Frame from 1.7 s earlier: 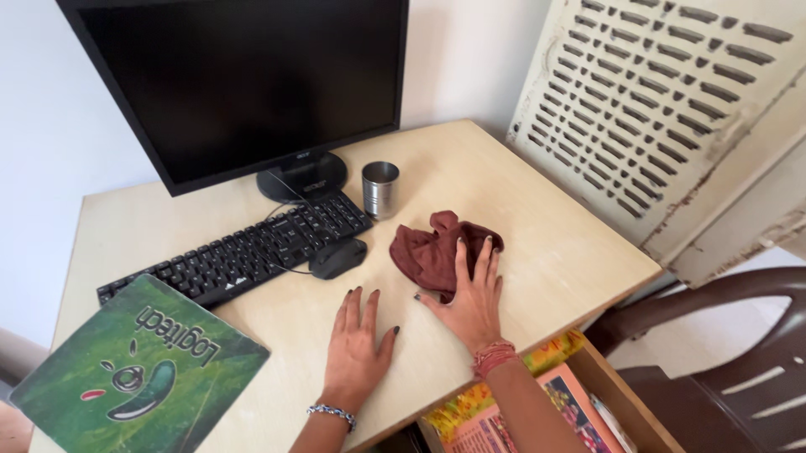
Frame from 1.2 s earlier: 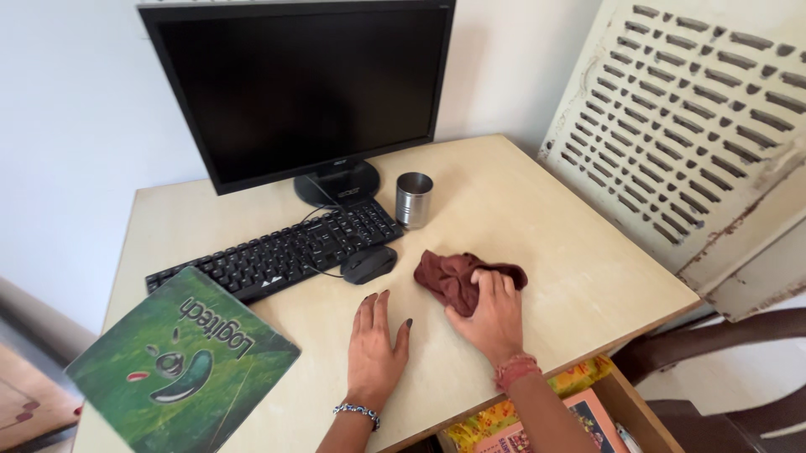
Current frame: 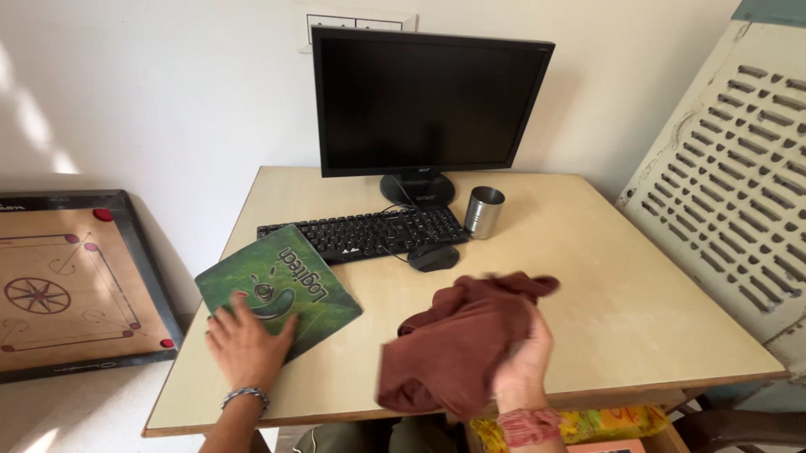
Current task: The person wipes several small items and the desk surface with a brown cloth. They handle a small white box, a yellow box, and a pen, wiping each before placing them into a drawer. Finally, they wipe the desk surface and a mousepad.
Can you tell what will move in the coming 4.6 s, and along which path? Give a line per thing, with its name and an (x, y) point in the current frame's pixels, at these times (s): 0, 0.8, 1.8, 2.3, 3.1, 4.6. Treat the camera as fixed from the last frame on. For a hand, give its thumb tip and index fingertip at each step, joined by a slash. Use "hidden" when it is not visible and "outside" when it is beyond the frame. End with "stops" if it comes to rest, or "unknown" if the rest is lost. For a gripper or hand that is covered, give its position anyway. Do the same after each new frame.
brown cloth: (460, 342) (442, 360) (426, 344) (495, 370) (607, 298) (570, 228)
green Logitech mousepad: (277, 293) (408, 304) (447, 303) (409, 348) (366, 335) (366, 335)
left hand: (296, 318)/(232, 293) (397, 361)/(371, 322) (395, 367)/(370, 324) (392, 362)/(363, 329) (500, 268)/(491, 243) (514, 251)/(506, 230)
right hand: (528, 301)/(491, 285) (400, 360)/(410, 332) (368, 302)/(380, 296) (501, 322)/(502, 309) (580, 263)/(602, 244) (569, 196)/(592, 191)

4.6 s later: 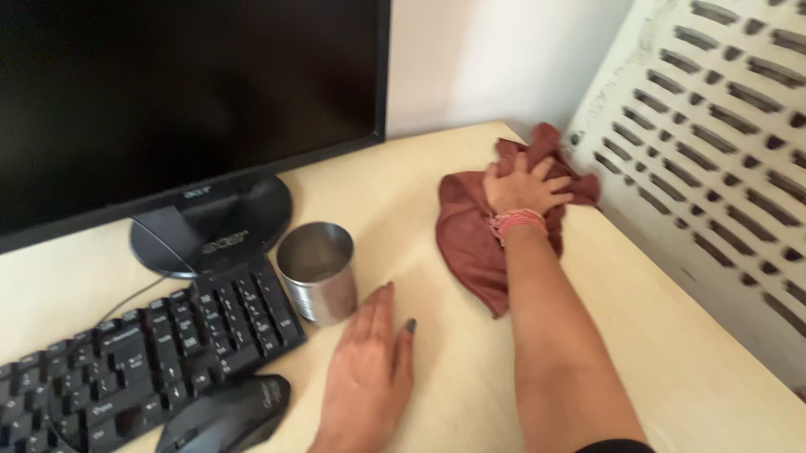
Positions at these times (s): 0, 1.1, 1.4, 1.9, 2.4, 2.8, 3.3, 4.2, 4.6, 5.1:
brown cloth: (501, 220) (566, 287) (556, 351) outside outside outside outside outside outside outside
left hand: (404, 331)/(384, 288) (412, 329)/(387, 285) (411, 310)/(385, 277) (392, 332)/(375, 307) (413, 390)/(378, 340) (402, 417)/(382, 366) (399, 422)/(389, 375) (415, 396)/(398, 354) (406, 452)/(389, 427) outside
right hand: (493, 166)/(526, 150) (558, 226)/(593, 207) (515, 294)/(541, 250) outside/(391, 369) (654, 389)/(697, 348) outside outside/(514, 412) (658, 435)/(718, 413) outside outside

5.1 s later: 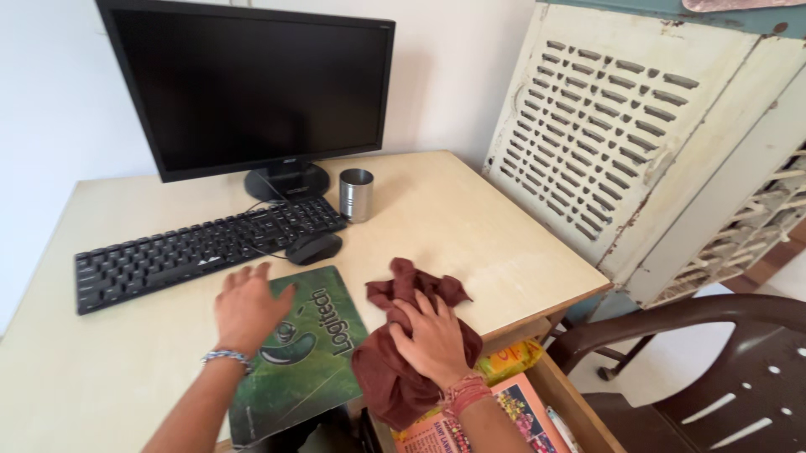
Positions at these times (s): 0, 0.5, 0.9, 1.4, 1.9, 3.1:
brown cloth: (411, 340) (420, 326) stops
green Logitech mousepad: (296, 350) (291, 343) (287, 346) (292, 342) (292, 342) (275, 339)
left hand: (293, 289)/(265, 266) (281, 344)/(224, 296) (279, 349)/(225, 291) (282, 344)/(228, 292) (278, 342)/(230, 297) (203, 293)/(213, 286)
right hand: (396, 325)/(400, 300) (339, 339)/(361, 304) (306, 387)/(338, 323) (311, 384)/(340, 326) (312, 385)/(339, 333) (310, 353)/(340, 300)

